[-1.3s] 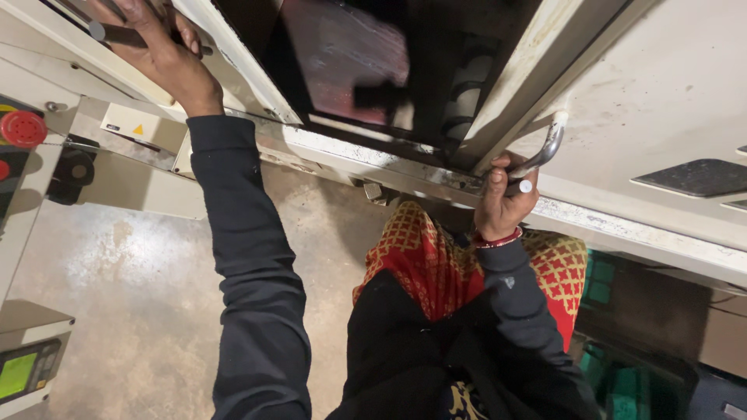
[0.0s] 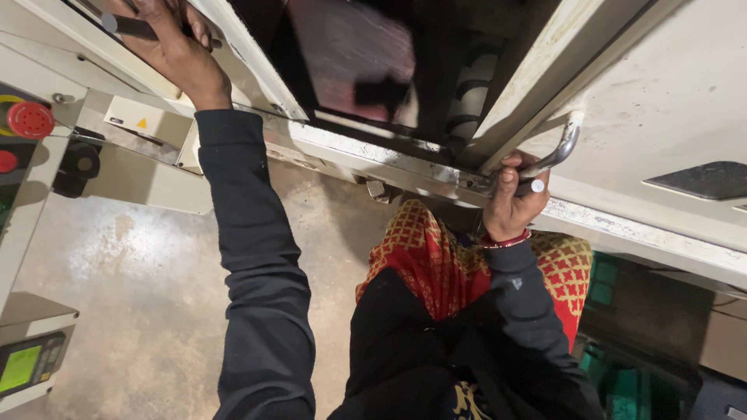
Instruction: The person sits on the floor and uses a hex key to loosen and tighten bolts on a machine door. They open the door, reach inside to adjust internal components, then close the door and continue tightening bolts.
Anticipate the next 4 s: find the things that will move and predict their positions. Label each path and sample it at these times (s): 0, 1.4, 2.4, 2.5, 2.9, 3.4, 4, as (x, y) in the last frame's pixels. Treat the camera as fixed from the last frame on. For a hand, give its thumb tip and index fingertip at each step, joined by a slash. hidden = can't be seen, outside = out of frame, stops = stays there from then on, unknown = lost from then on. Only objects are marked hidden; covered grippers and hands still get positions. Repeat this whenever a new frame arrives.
left hand: outside (143, 4)/(170, 14) (146, 1)/(175, 16) (146, 1)/(176, 18) outside/(166, 1) outside/(169, 7) (157, 2)/(173, 14)

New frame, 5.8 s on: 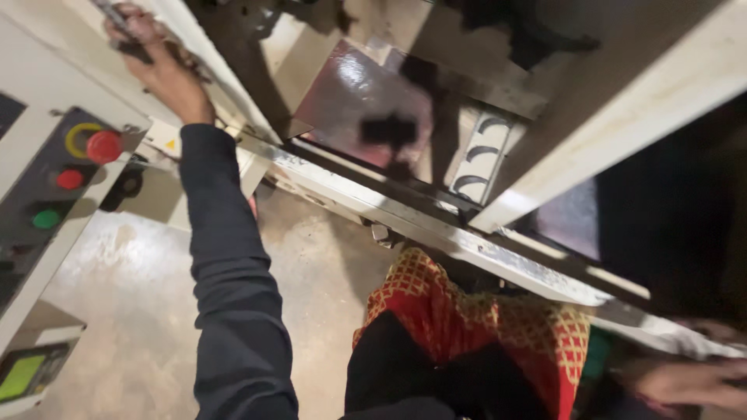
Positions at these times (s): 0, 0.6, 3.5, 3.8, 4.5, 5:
dark steel rod blank: (146, 49) (315, 95) (370, 188) (362, 178) (375, 211) (430, 244)
shiny machined steel pin: hidden outside hidden hidden (405, 190) (447, 220)
left hand: (135, 27)/(129, 13) (299, 68)/(294, 47) (370, 186)/(362, 165) (360, 178)/(355, 156) (394, 183)/(410, 166) (427, 216)/(433, 218)

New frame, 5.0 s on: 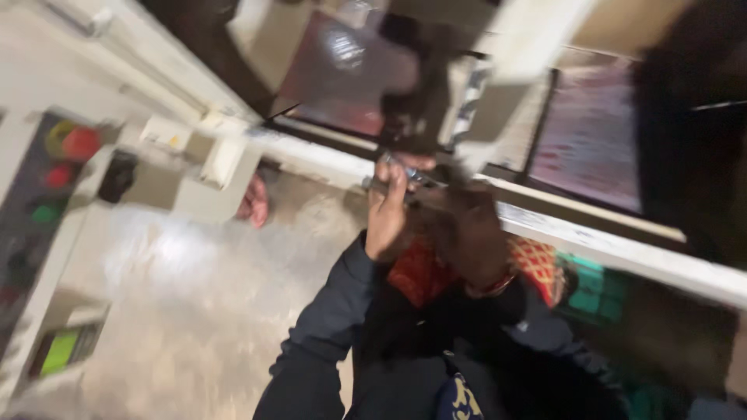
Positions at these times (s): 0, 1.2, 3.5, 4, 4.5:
dark steel rod blank: (409, 201) (605, 231) hidden hidden hidden
shiny machined steel pin: (411, 173) (701, 49) (522, 217) (522, 220) (529, 217)
shiny machined steel pin: hidden outside (528, 215) (528, 216) (535, 214)
left hand: (402, 174)/(410, 175) outside (527, 217)/(527, 210) (523, 219)/(527, 212) (526, 221)/(535, 207)
right hand: (423, 213)/(434, 187) (605, 218)/(626, 217) unknown

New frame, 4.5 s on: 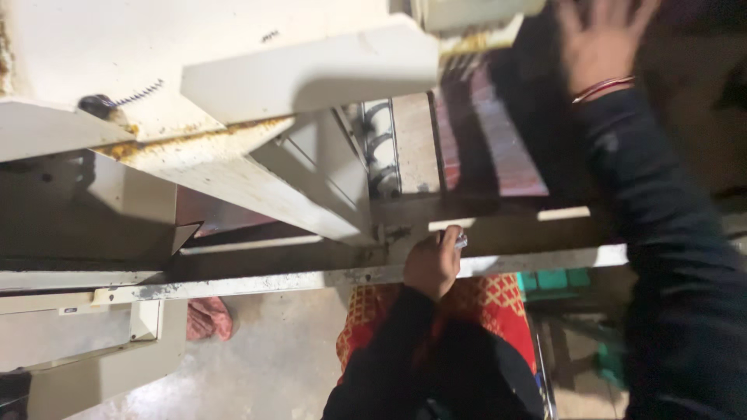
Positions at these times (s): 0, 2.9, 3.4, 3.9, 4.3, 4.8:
cream sliding machine door with windows: hidden (62, 305) (62, 305) (89, 251) (84, 277) (165, 249)
cream sliding machine door with chrome handle: hidden (479, 176) (499, 185) (512, 164) (497, 152) (532, 143)
shiny machined steel pin: (458, 243) outside (25, 351) (93, 264) (109, 264) (295, 248)
shiny machined steel pin: (461, 238) outside (28, 342) (95, 258) (119, 257) (304, 247)
left hand: (456, 247)/(458, 232) outside (15, 331)/(30, 324) outside/(16, 236) (140, 248)/(89, 225) (316, 248)/(306, 214)
right hand: (553, 18)/outside (487, 193)/(487, 182) (454, 211)/(469, 168) (439, 204)/(441, 187) (422, 211)/(426, 192) (422, 219)/(427, 199)

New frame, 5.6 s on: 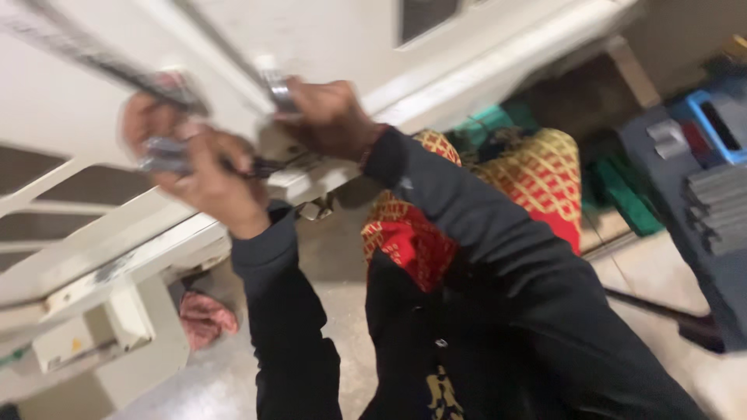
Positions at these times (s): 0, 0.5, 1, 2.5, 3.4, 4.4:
cream sliding machine door with windows: (88, 169) (159, 169) stops
cream sliding machine door with chrome handle: (373, 47) (300, 38) stops
shiny machined steel pin: (198, 161) (414, 163) (706, 139) outside outside (465, 199)
shiny machined steel pin: (203, 153) (400, 168) (459, 196) (466, 198) (467, 199) (476, 191)
left hand: (197, 130)/(152, 108) (398, 142)/(409, 125) (455, 172)/(465, 161) (468, 188)/(478, 177) (468, 187)/(478, 176) (467, 176)/(482, 176)
right hand: (268, 119)/(278, 83) (433, 184)/(425, 175) (689, 159)/(690, 157) (712, 153)/(725, 152) (740, 143)/outside (477, 201)/(484, 191)

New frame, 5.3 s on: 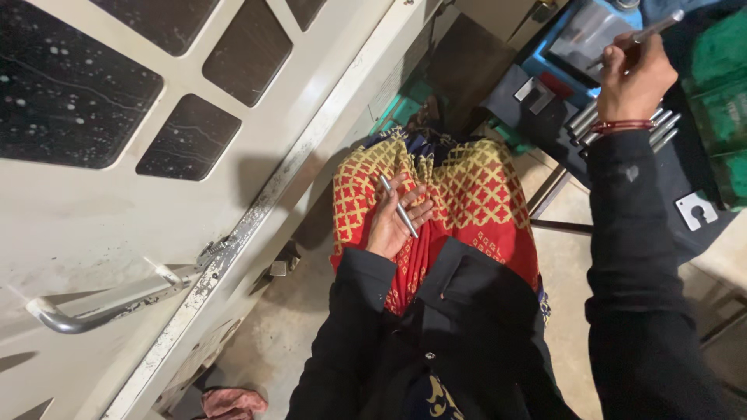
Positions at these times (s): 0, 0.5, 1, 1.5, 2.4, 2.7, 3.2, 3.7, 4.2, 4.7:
shiny machined steel pin: (398, 207) (396, 207) (397, 208) (397, 208) (398, 209) (403, 207) (421, 181) (620, 178) (634, 221) (431, 229)
shiny machined steel pin: (640, 37) (631, 43) (644, 30) (647, 24) (545, 140) (471, 172) (431, 179) (634, 178) (651, 217) (433, 220)
slotted metal gauge plate with round hole: (696, 210) (696, 210) (696, 210) (696, 210) (696, 210) (696, 210) (696, 210) (696, 210) (661, 214) hidden
left hand: (390, 191)/(401, 176) (388, 192)/(400, 178) (388, 193)/(401, 179) (388, 193)/(400, 179) (388, 193)/(403, 179) (393, 192)/(410, 177) (404, 199)/(418, 179) (391, 200)/(411, 185) (394, 201)/(412, 188) (412, 205)/(437, 205)
right hand: (615, 57)/(621, 48) (594, 69)/(608, 60) (607, 55)/(618, 47) (613, 49)/(622, 40) (536, 140)/(528, 144) (468, 185)/(463, 189) (426, 201)/(426, 188) (607, 196)/(624, 199) (630, 230)/(658, 230) (435, 241)/(439, 214)

